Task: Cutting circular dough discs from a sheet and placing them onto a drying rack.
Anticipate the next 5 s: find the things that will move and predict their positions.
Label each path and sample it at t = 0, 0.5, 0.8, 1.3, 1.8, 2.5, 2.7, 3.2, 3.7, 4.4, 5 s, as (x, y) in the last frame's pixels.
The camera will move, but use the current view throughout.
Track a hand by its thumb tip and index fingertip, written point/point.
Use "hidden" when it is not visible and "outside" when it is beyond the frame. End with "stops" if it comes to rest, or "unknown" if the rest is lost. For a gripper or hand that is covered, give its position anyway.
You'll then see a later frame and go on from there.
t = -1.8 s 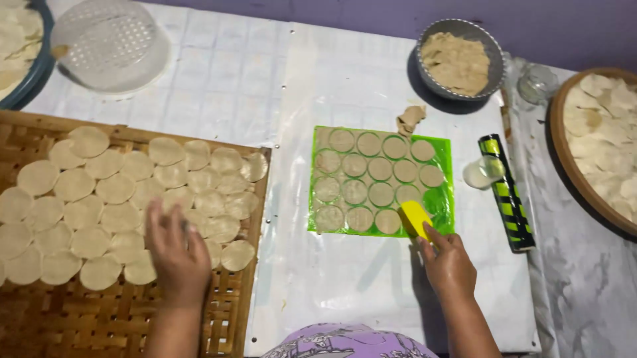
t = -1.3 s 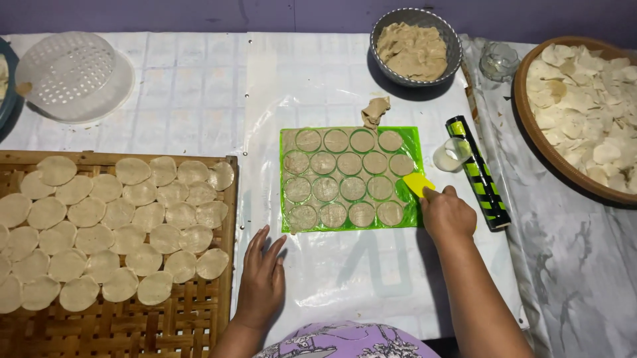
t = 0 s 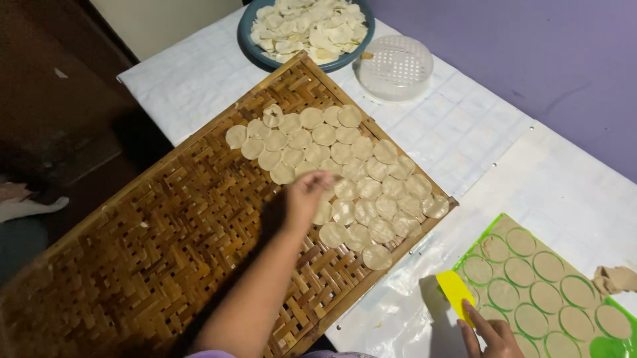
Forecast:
yellow plastic spatula: (459, 296) (479, 302) (491, 306) (514, 312) outside (611, 322) (525, 298) (429, 273) (442, 277) (440, 272) outside
round dough disc: (325, 185) (255, 107) (256, 104) hidden hidden (245, 105) (245, 105) (245, 105) (245, 105) (245, 105) hidden
round dough disc: (613, 321) (613, 321) (613, 321) (613, 321) (613, 321) (587, 290) (491, 267) (400, 246) (232, 134) hidden hidden
left hand: (327, 182)/(328, 176) (250, 101)/(252, 96) (250, 100)/(252, 95) (269, 112)/(259, 87) (392, 248)/(405, 224) (425, 272)/(431, 256) (432, 253)/(446, 271) (391, 240)/(394, 235) (224, 125)/(227, 119) (249, 116)/(231, 92) (418, 291)/(437, 278)

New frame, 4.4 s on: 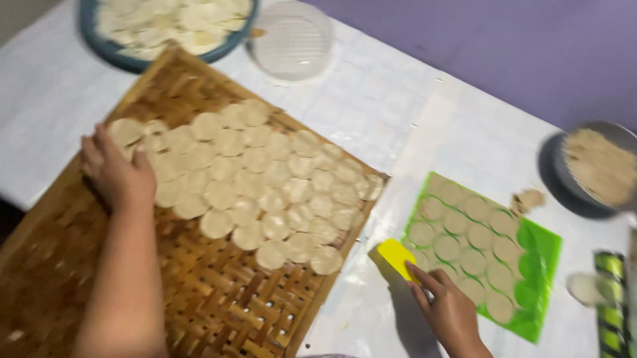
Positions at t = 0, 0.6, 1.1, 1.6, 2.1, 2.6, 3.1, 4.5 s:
yellow plastic spatula: (400, 261) (560, 318) (549, 290) (545, 256) (534, 209) (562, 269) (547, 336) (560, 283)
small dough scrap: hidden (529, 261) (534, 265) (535, 238) hidden hidden hidden hidden
left hand: (139, 150)/(98, 127) (387, 296)/(401, 278) (397, 306)/(410, 293) (399, 306)/(410, 291) (399, 308)/(410, 289) (401, 308)/(413, 290) (399, 311)/(410, 294) (396, 305)/(408, 287)
right hand: (412, 288)/(410, 270) (557, 337)/(564, 328) (552, 310)/(553, 302) (546, 272)/(548, 263) (541, 234)/(544, 217) (571, 287)/(571, 279) outside/(570, 346) (562, 305)/(569, 293)

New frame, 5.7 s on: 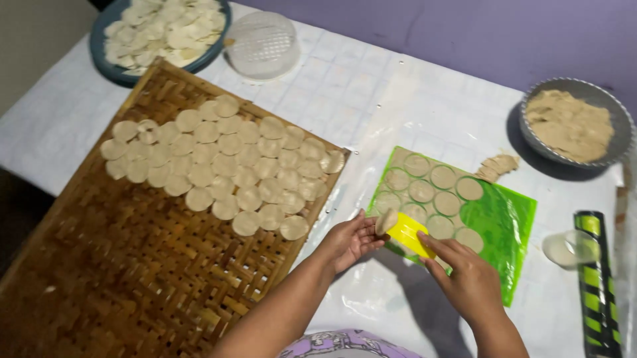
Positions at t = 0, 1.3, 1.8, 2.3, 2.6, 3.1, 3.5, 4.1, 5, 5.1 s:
yellow plastic spatula: (411, 235) hidden (387, 237) (504, 273) (491, 274) (491, 261) (437, 260) (385, 242) (415, 237) (412, 237)
round dough disc: (386, 222) (207, 93) (197, 97) stops
round dough disc: (468, 241) (468, 241) (468, 241) (468, 241) (468, 241) (468, 242) (404, 243) (326, 209) (179, 99) (179, 98)
left hand: (361, 212)/(380, 224) (200, 88)/(201, 83) (193, 92)/(160, 77) (344, 215)/(343, 186) (358, 253)/(364, 230) (361, 250)/(364, 225) (375, 225)/(401, 249) (319, 206)/(322, 202) (171, 90)/(175, 93) (169, 90)/(172, 90)

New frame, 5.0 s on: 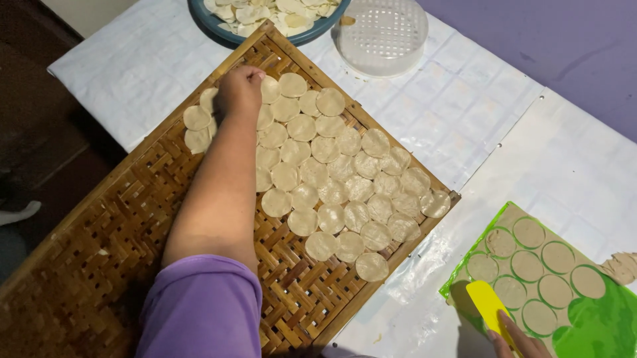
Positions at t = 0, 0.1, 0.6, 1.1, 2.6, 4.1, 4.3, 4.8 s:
yellow plastic spatula: (491, 308) (492, 311) (514, 335) outside outside (476, 334) (471, 319) (468, 306)
round dough disc: outside outside outside outside outside (353, 214) (252, 130) (245, 84)
left hand: (258, 75)/(262, 78) (256, 75)/(259, 74) (355, 157)/(345, 121) (451, 319)/(451, 289) (451, 321)/(451, 293) (359, 220)/(357, 207) (252, 140)/(250, 126) (236, 81)/(239, 75)
right hand: (492, 337)/(503, 317) (491, 338)/(504, 318) outside/(525, 347) outside outside outside/(488, 340) (477, 350)/(481, 322) (470, 330)/(479, 308)

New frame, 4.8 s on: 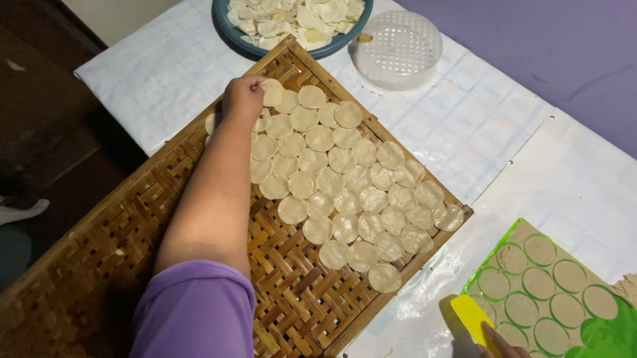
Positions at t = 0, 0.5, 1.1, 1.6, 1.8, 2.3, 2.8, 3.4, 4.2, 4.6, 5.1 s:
yellow plastic spatula: (476, 322) (480, 323) outside outside outside outside outside (625, 332) (487, 305) stops
round dough disc: (600, 302) (600, 302) (600, 302) (600, 302) (600, 302) (600, 302) (600, 302) (596, 298) (448, 263) (296, 107) (289, 73)
small dough scrap: (550, 328) (550, 328) (550, 328) (551, 329) (556, 328) (628, 291) hidden hidden hidden hidden hidden
left hand: (262, 89)/(266, 84) (251, 90)/(245, 74) (458, 307)/(480, 304) (461, 333)/(475, 330) (459, 334)/(474, 329) (462, 336)/(478, 328) (459, 334)/(476, 325) (454, 323)/(471, 314) (454, 259)/(457, 253) (293, 102)/(296, 93) (278, 69)/(286, 61)
right hand: (478, 347)/(487, 325) (487, 356)/(493, 330) outside outside outside outside outside (620, 354)/(624, 342) (501, 336)/(495, 318) (497, 332)/(496, 313) (494, 331)/(493, 316)

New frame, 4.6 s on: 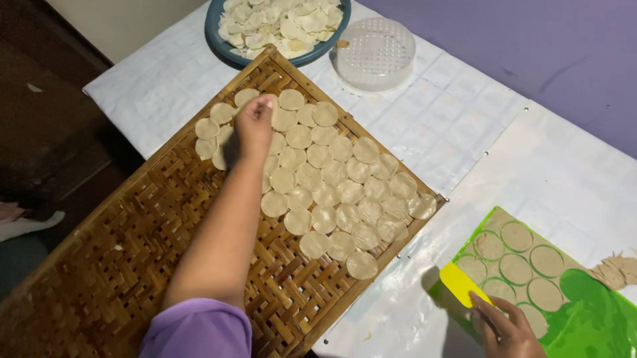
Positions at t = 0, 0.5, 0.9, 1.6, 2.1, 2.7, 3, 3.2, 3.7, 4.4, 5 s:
yellow plastic spatula: (464, 286) (469, 295) (469, 289) (563, 327) (559, 314) (477, 309) (464, 292) (468, 289) (471, 296) (522, 289) (581, 285)
round dough disc: (272, 110) (269, 83) stops
round dough disc: (545, 294) (545, 294) (545, 294) (545, 294) (540, 286) (451, 275) (369, 202) (270, 134) (252, 76) (256, 72) hidden
left hand: (269, 106)/(271, 99) (259, 79)/(267, 72) (255, 85)/(250, 53) (431, 306)/(452, 289) (434, 298)/(446, 280) (437, 268)/(441, 266) (365, 202)/(365, 196) (268, 127)/(267, 123) (244, 72)/(246, 69) unknown
right hand: (477, 320)/(475, 301) (481, 324)/(479, 308) (480, 320)/(477, 303) (576, 353)/(579, 345) (569, 339)/(573, 332) (491, 337)/(491, 320) (479, 319)/(477, 304) (483, 319)/(483, 300) (485, 308)/(486, 296) (532, 316)/(537, 307) (588, 308)/(589, 305)

